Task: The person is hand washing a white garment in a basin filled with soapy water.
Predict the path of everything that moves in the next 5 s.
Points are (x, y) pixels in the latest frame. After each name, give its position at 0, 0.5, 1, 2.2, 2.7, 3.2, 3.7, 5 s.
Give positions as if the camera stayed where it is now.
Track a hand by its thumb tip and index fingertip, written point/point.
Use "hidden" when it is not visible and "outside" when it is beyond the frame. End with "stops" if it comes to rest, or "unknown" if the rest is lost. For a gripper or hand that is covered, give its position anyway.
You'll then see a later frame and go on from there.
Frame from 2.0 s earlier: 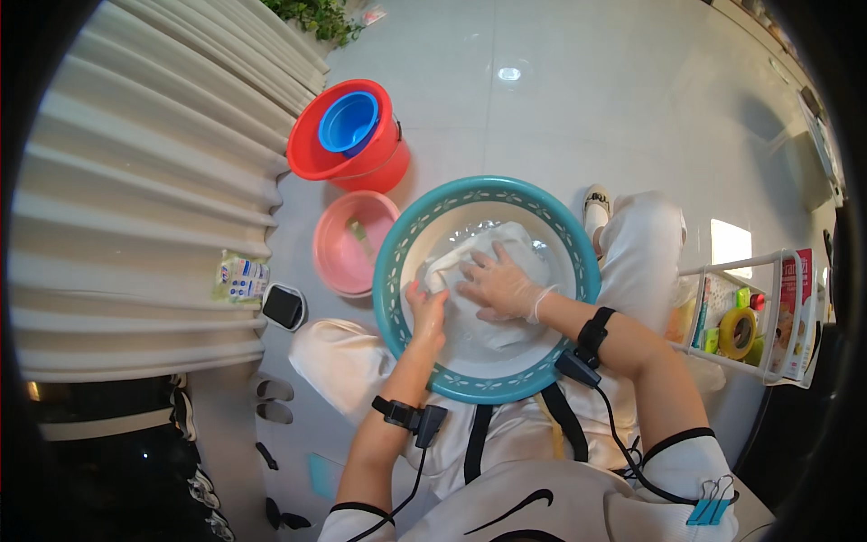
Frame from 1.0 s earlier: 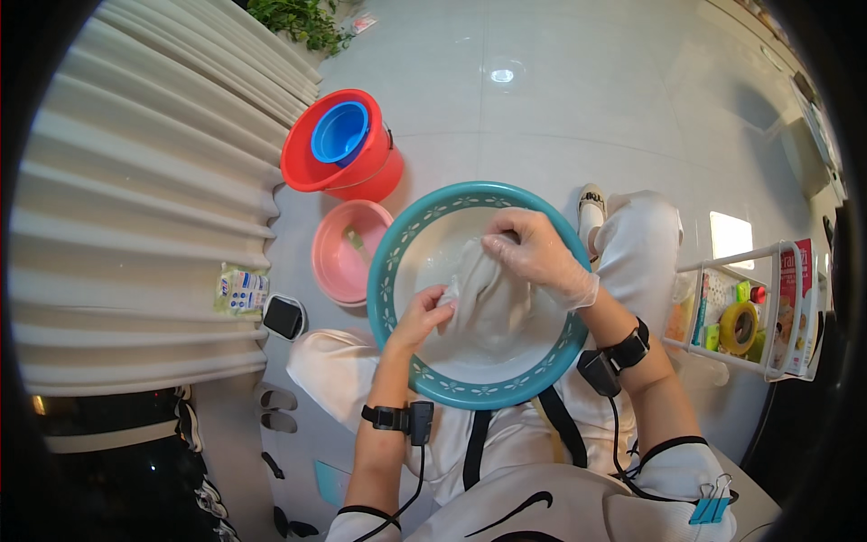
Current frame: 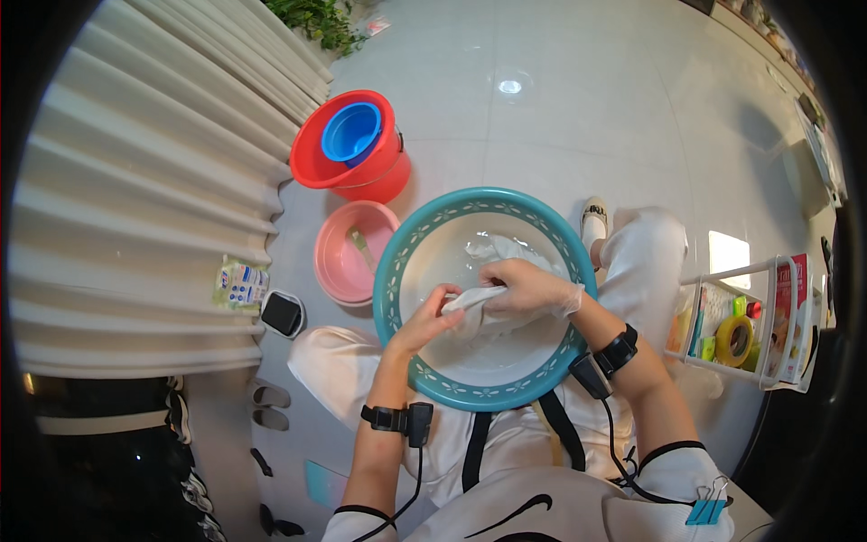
white garment: (494, 298) (486, 293) (514, 287) (503, 313) (500, 273) (478, 298) (491, 293) (503, 286)
left hand: (468, 315)/(463, 301) (458, 292)/(459, 273) (461, 287)/(478, 284) (479, 315)/(483, 313) (447, 293)/(435, 283) (440, 293)/(432, 297) (465, 282)/(480, 279) (454, 284)/(473, 283)
right hand: (493, 306)/(492, 293) (497, 257)/(493, 242) (451, 337)/(448, 326) (505, 287)/(502, 276) (552, 228)/(558, 223) (485, 317)/(480, 273) (485, 285)/(474, 261) (464, 277)/(467, 272)

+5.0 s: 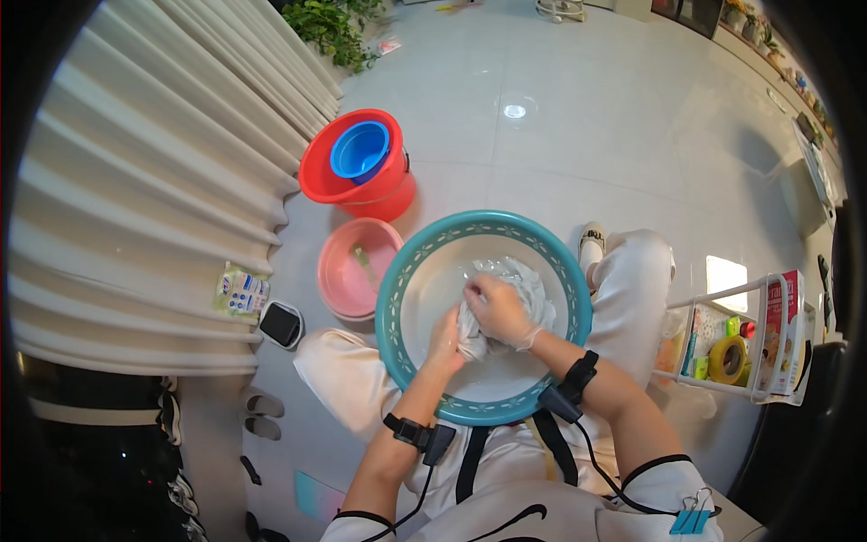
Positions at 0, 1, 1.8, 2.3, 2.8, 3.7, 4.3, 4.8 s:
white garment: (504, 305) (498, 330) (470, 306) (494, 308) (506, 318) (507, 328) (496, 331) (494, 349)
left hand: (457, 302)/(475, 301) (472, 353)/(473, 334) (431, 297)/(425, 280) (444, 297)/(432, 297) (438, 303)/(464, 304) (454, 299)/(475, 296) (468, 297)/(487, 297) (489, 348)/(502, 327)
right hand: (468, 295)/(470, 290) (495, 299)/(495, 308) (478, 262)/(481, 247) (465, 319)/(457, 298) (422, 353)/(432, 352) (448, 299)/(455, 302) (476, 283)/(481, 288) (495, 304)/(494, 312)

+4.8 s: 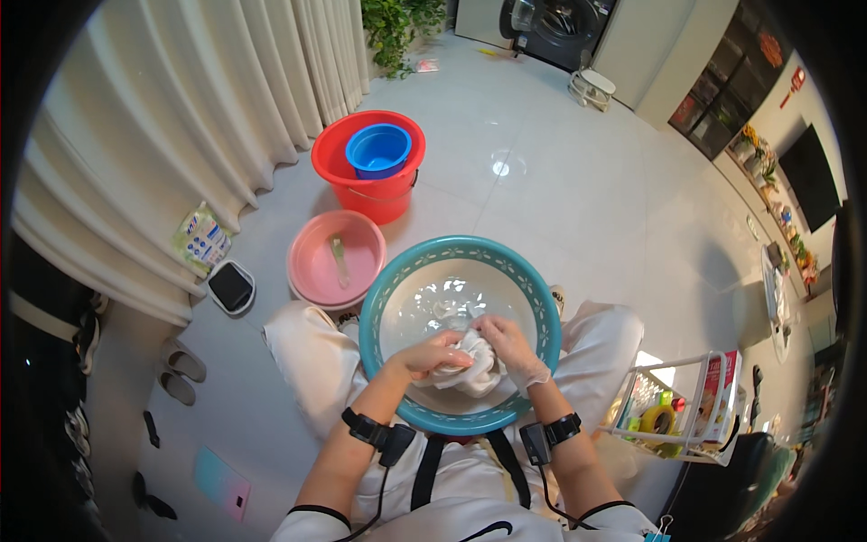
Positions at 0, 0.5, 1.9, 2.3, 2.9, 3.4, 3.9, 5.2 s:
white garment: (469, 364) (479, 341) (469, 363) (452, 361) (466, 360) (463, 362) (463, 368) (471, 350)
left hand: (468, 361)/(479, 347) (453, 351)/(477, 329) (457, 314)/(462, 314) (446, 303)/(442, 304) (449, 309)/(453, 317) (449, 305)/(452, 309) (450, 310)/(464, 314) (457, 302)/(450, 300)
right hand: (481, 324)/(473, 332) (526, 313)/(524, 304) (470, 304)/(475, 307) (455, 331)/(459, 307) (463, 305)/(466, 304) (454, 326)/(461, 312) (449, 314)/(453, 314) (504, 316)/(509, 319)

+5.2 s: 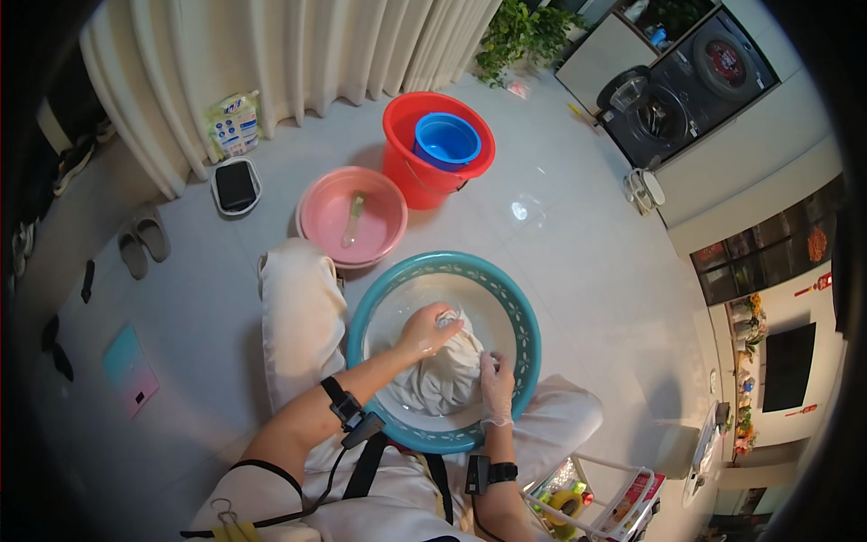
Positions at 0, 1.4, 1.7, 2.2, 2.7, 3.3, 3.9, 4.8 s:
white garment: (444, 369) (426, 363) (426, 369) (429, 380) (423, 362) (417, 380) (426, 363) (435, 369)
left hand: (457, 320)/(448, 314) (427, 328)/(433, 300) (436, 308)/(432, 302) (447, 318)/(453, 326) (424, 302)/(416, 299) (439, 329)/(449, 333) (428, 317)/(416, 294) (443, 318)/(446, 321)
right hand: (488, 352)/(489, 357) (436, 329)/(453, 309) (426, 326)/(435, 316) (429, 317)/(431, 323) (436, 320)/(446, 310) (420, 329)/(423, 333) (447, 330)/(461, 311) (463, 309)/(463, 315)

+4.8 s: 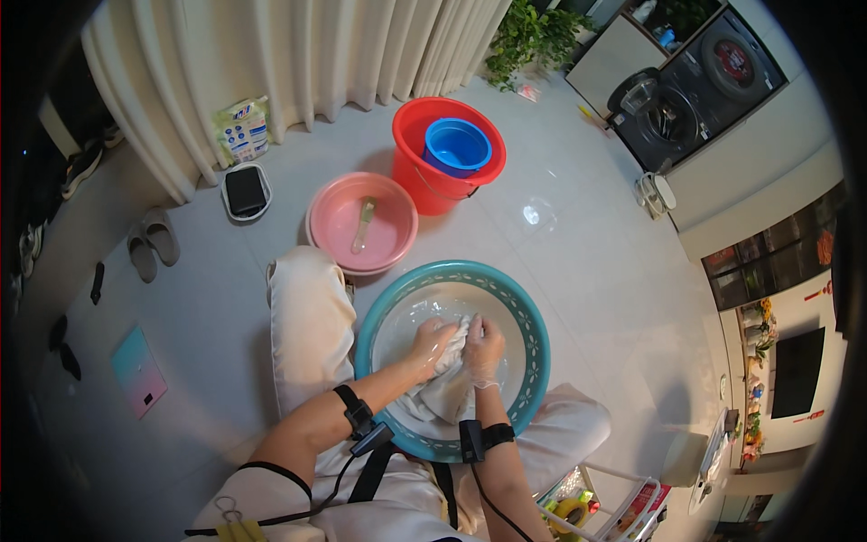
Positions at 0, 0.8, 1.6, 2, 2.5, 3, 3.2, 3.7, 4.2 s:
left hand: (453, 325)/(456, 329) (441, 318)/(456, 327) (444, 314)/(434, 309) (433, 326)/(447, 323) (443, 321)/(437, 305) (437, 317)/(445, 326) (440, 322)/(452, 331) (440, 320)/(434, 302) (438, 317)/(439, 322)
right hand: (474, 317)/(473, 323) (418, 350)/(422, 348) (444, 336)/(449, 323) (424, 344)/(429, 349) (474, 330)/(485, 327) (424, 342)/(427, 338) (428, 336)/(431, 334) (475, 323)/(479, 318) (423, 342)/(423, 334)

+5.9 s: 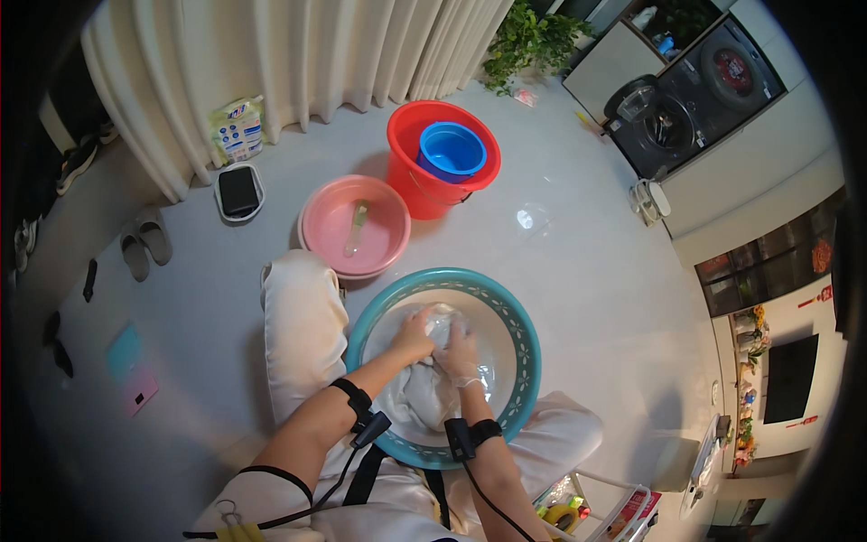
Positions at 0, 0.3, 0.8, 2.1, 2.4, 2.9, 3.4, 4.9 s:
white garment: (425, 375) (414, 388) (422, 395) (435, 387) (426, 385) (430, 392) (430, 378) (430, 370)
left hand: (433, 342)/(430, 307) (436, 321)/(438, 325) (446, 327)/(456, 344) (452, 333)/(454, 336) (436, 322)/(428, 317) (449, 330)/(461, 346) (457, 334)/(450, 318) (437, 340)/(423, 301)
right hand: (434, 345)/(454, 319) (419, 348)/(425, 341) (445, 331)/(445, 340) (467, 332)/(469, 338) (434, 344)/(450, 336) (449, 336)/(453, 338) (473, 366)/(479, 349) (460, 350)/(475, 324)

